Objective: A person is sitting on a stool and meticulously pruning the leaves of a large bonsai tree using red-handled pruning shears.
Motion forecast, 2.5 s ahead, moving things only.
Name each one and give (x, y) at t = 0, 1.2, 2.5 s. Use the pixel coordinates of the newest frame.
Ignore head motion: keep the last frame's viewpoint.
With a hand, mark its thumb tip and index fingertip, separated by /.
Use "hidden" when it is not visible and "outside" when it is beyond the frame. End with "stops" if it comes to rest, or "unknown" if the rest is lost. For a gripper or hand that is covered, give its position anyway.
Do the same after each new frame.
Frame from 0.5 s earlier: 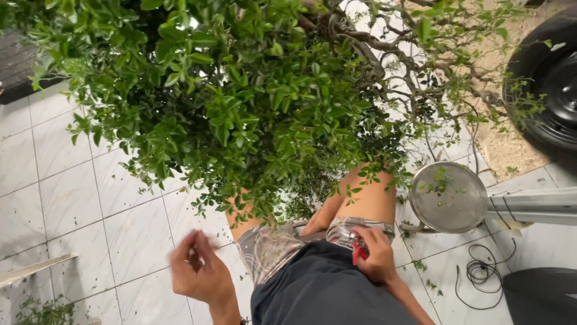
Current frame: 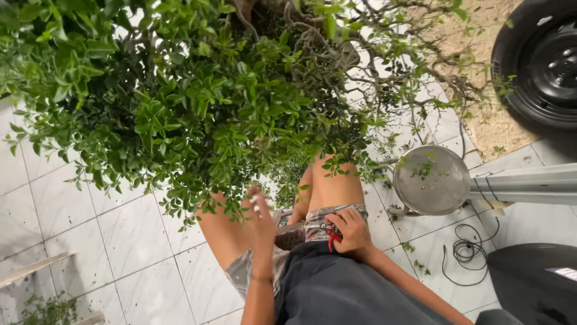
red-handled pruning shears: (332, 236) (329, 237) (296, 217)
large potted bonsai tree: (243, 77) (210, 108) (225, 137)
left hand: (272, 208)/(268, 192) (236, 218)/(237, 199) (258, 216)/(254, 216)
right hand: (334, 240)/(326, 221) (326, 236)/(328, 221) (302, 222)/(300, 207)

